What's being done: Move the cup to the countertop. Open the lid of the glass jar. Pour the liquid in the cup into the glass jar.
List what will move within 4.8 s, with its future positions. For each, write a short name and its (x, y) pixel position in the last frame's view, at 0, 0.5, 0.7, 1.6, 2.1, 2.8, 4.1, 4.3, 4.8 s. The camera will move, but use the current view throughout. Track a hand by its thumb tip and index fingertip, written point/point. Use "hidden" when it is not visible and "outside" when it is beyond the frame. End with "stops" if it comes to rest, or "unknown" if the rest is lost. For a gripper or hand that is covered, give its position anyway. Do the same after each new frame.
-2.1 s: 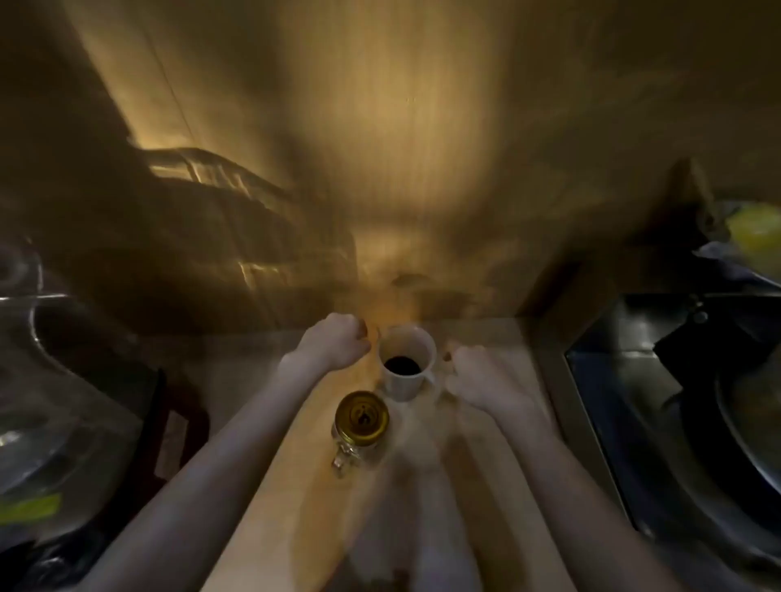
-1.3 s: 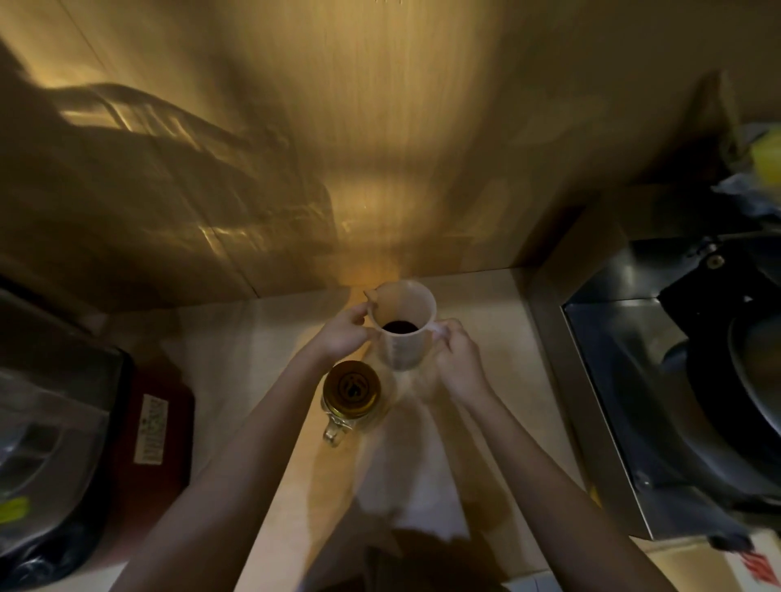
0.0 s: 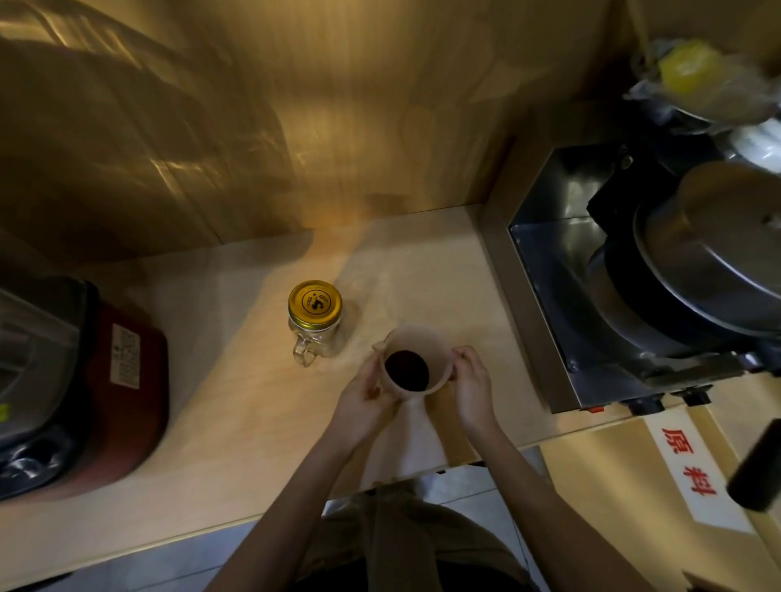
translucent plastic measuring cup: (415, 363) (405, 363) (405, 363) (405, 363) (405, 363) (405, 363) (383, 307) (392, 300) (395, 268)
gold metal jar lid: (315, 303) (315, 303) (315, 303) (367, 281) (367, 297) stops
left hand: (410, 386)/(393, 341) (328, 367)/(344, 346) (306, 346)/(289, 328) (342, 334)/(301, 300) (341, 337)/(299, 303) (340, 335)/(300, 301) (282, 337)/(304, 353) (286, 333)/(312, 348) (279, 293)/(298, 313)
right hand: (455, 357)/(443, 364) (428, 310)/(422, 323) (354, 298)/(360, 280) (354, 305)/(363, 261) (372, 322)/(363, 269) (421, 306)/(417, 306) (401, 297)/(421, 336) (415, 288)/(431, 322) (406, 241)/(430, 276)

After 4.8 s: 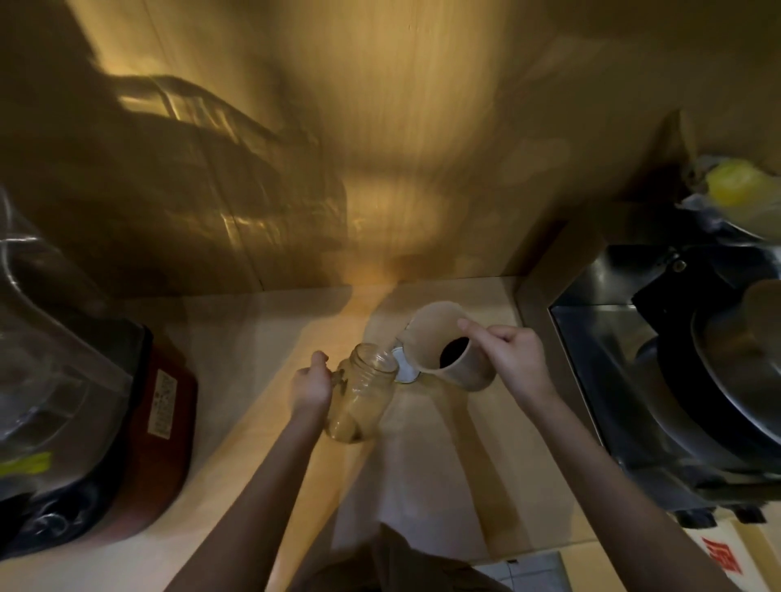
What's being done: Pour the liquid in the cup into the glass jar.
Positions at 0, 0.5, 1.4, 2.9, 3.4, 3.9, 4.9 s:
translucent plastic measuring cup: (448, 345) (443, 292) (431, 254) (429, 186) (428, 178) (424, 171) (421, 143)
glass jar with handle: (362, 392) (349, 374) (393, 357) (400, 320) (398, 316) stops
left hand: (323, 353)/(339, 375) (312, 313)/(319, 347) (341, 308)/(360, 341) (349, 279)/(357, 316) (347, 275)/(358, 316) (342, 274)/(357, 314) (347, 271)/(354, 301)
right hand: (462, 321)/(485, 359) (449, 234)/(481, 277) (429, 192)/(461, 221) (421, 147)/(442, 181) (416, 133)/(436, 169) (412, 133)/(432, 170) (409, 119)/(438, 160)

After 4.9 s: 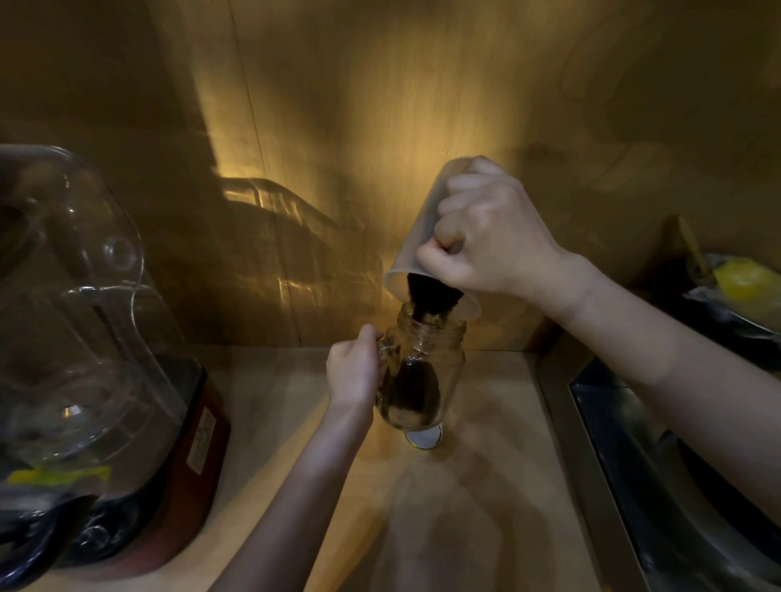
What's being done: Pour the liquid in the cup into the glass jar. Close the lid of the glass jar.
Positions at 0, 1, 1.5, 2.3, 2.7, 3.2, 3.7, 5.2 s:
translucent plastic measuring cup: (444, 238) (446, 230) (439, 226) (437, 225) (436, 233) (428, 324) (407, 352) (403, 362)
glass jar with handle: (421, 370) (421, 367) (415, 367) (413, 366) (410, 369) (391, 396) (381, 457) (381, 460)
left hand: (379, 331)/(383, 356) (376, 328)/(387, 348) (369, 325)/(374, 351) (368, 327)/(370, 350) (367, 331)/(371, 352) (356, 366)/(365, 384) (343, 437)/(349, 457) (346, 436)/(353, 455)
right hand: (435, 222)/(456, 250) (438, 219)/(457, 251) (426, 222)/(449, 252) (420, 233)/(446, 258) (417, 247)/(444, 272) (447, 280)/(470, 308) (435, 350)/(434, 360) (423, 462)/(428, 394)

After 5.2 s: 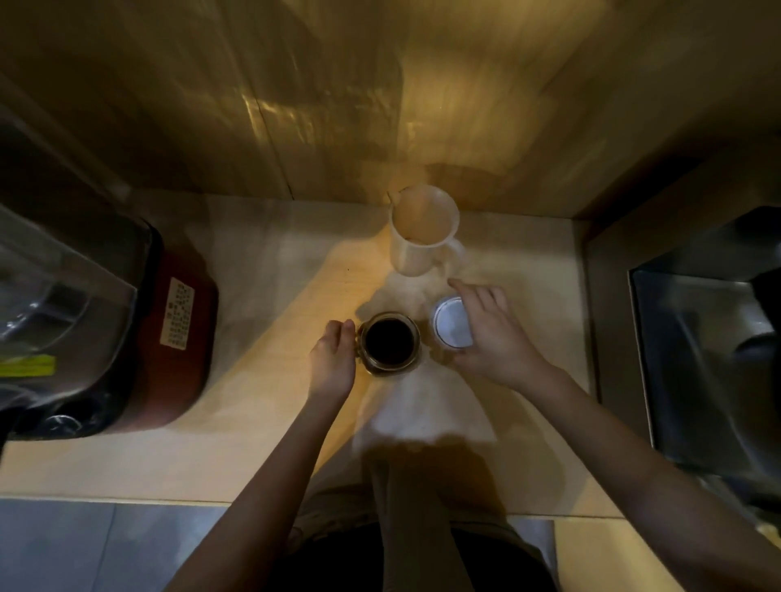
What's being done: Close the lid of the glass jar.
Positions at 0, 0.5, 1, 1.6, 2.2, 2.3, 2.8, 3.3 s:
gold metal jar lid: (454, 322) (426, 335) (381, 344) (384, 344) (389, 342) stops
left hand: (347, 318)/(356, 336) (398, 377)/(368, 312) (392, 375)/(365, 313) (395, 377)/(368, 313) (393, 376)/(371, 314) (394, 377)/(371, 314) (395, 377)/(371, 315) (400, 386)/(367, 306)
right hand: (436, 351)/(450, 275) (414, 373)/(407, 274) (376, 374)/(361, 312) (353, 353)/(390, 303) (391, 355)/(386, 281) (391, 357)/(395, 279) (378, 371)/(380, 290) (373, 376)/(405, 288)

